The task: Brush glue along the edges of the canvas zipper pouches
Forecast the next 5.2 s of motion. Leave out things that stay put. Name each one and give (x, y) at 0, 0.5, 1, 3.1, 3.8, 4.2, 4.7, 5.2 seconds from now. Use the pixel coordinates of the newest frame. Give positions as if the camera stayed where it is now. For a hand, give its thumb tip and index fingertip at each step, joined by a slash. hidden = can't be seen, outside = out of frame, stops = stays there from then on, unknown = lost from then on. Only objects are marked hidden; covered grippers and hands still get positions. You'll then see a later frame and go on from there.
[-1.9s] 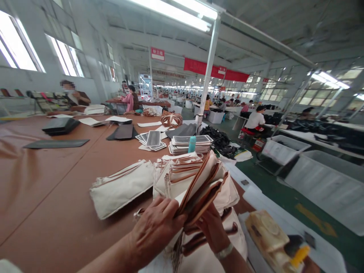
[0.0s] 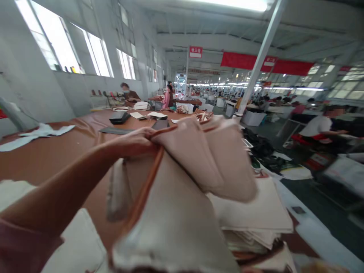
bunch of cream canvas zipper pouches: (188, 182) (161, 180) (158, 185) (158, 185) hidden hidden hidden hidden
bunch of cream canvas zipper pouches: (256, 211) (256, 211) (239, 196) (150, 236) (146, 186) (148, 189) stops
bunch of cream canvas zipper pouches: hidden hidden hidden (203, 185) (203, 185) (230, 194) (235, 198) (245, 205)
left hand: (161, 153)/(164, 150) (169, 180)/(164, 170) (209, 199)/(199, 174) (164, 236)/(176, 225) (153, 193)/(156, 181) (155, 193)/(158, 181) (191, 183)/(192, 167) (209, 198)/(205, 197)

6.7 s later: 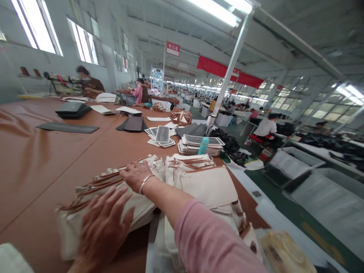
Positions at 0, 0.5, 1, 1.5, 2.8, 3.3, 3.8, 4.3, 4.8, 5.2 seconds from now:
bunch of cream canvas zipper pouches: (108, 209) (120, 211) (120, 211) (120, 211) (120, 211) (120, 211) hidden hidden hidden hidden
bunch of cream canvas zipper pouches: (224, 242) (224, 242) outside outside outside (200, 260) (123, 224) (116, 226) stops
bunch of cream canvas zipper pouches: (208, 187) (208, 187) (208, 187) (208, 187) (208, 187) (208, 187) (208, 187) (208, 192) (213, 194) (208, 194)
right hand: (129, 183)/(124, 174) (250, 245)/(239, 235) outside outside/(248, 253) outside (189, 259)/outside (125, 197)/(123, 183) (207, 177)/(204, 170) (212, 179)/(207, 176) (209, 179)/(207, 180)

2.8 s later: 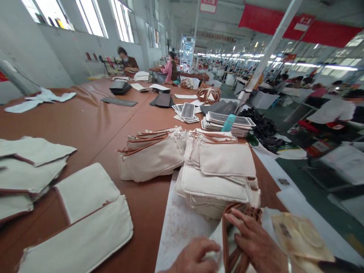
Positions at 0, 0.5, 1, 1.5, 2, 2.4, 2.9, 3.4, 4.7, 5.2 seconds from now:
bunch of cream canvas zipper pouches: (236, 239) (203, 196) (152, 169) (148, 170) stops
bunch of cream canvas zipper pouches: (226, 159) (226, 159) (226, 159) (221, 162) (224, 165) (220, 165) (228, 164) (223, 169) (204, 183) (188, 187)
left hand: outside/(216, 269) (84, 205)/(114, 192) (149, 147)/(148, 139) (159, 148)/(156, 139) (161, 148)/(158, 138) (160, 148)/(158, 139) (160, 150)/(157, 141) (149, 148)/(148, 139) (139, 221)/(134, 223) (112, 212)/(118, 207)
right hand: (242, 238)/(237, 242) (189, 184)/(184, 189) (153, 149)/(151, 140) (221, 148)/(220, 142) (226, 148)/(221, 146) (223, 149)/(221, 149) (232, 158)/(230, 162) (231, 170)/(226, 177) (219, 210)/(207, 212) (191, 208)/(181, 210)

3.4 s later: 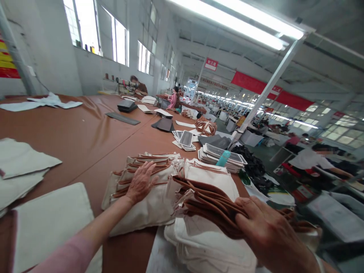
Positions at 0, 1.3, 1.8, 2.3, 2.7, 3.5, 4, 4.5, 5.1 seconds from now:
bunch of cream canvas zipper pouches: (227, 212) (207, 227) (188, 231) (135, 204) (135, 203) (126, 217) stops
bunch of cream canvas zipper pouches: (212, 180) (212, 180) (212, 180) (212, 180) (212, 180) (213, 182) (224, 194) (216, 211) (227, 227)
left hand: (155, 177)/(154, 166) outside (119, 263)/(123, 257) (129, 203)/(128, 192) (156, 183)/(154, 173) (157, 183)/(157, 173) (157, 184)/(156, 175) (186, 217)/(186, 193) (187, 216)/(194, 210)
right hand: (244, 219)/(239, 227) (238, 272)/(225, 272) (206, 265)/(196, 268) (138, 200)/(141, 192) (194, 172)/(195, 160) (217, 182)/(212, 181) (233, 195)/(227, 191) (230, 220)/(224, 213) (230, 206)/(235, 214)

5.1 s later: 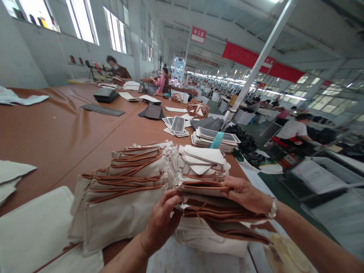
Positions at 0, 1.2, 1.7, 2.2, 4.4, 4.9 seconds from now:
bunch of cream canvas zipper pouches: (219, 212) (117, 212) (129, 199) (127, 194) outside (112, 238)
right hand: (222, 191)/(227, 197) (152, 215)/(150, 200) (146, 198)/(149, 186) (184, 162)/(189, 151) unknown

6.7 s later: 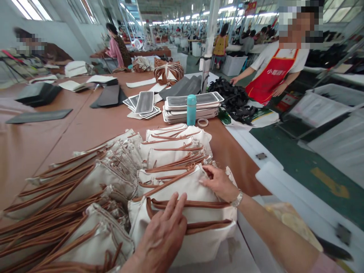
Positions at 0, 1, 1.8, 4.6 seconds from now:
bunch of cream canvas zipper pouches: (185, 216) (193, 270) outside (195, 221)
left hand: (177, 217)/(180, 220) outside outside (189, 266)/(193, 265)
right hand: (200, 181)/(198, 171) (249, 272)/outside outside (218, 201)/(212, 203)

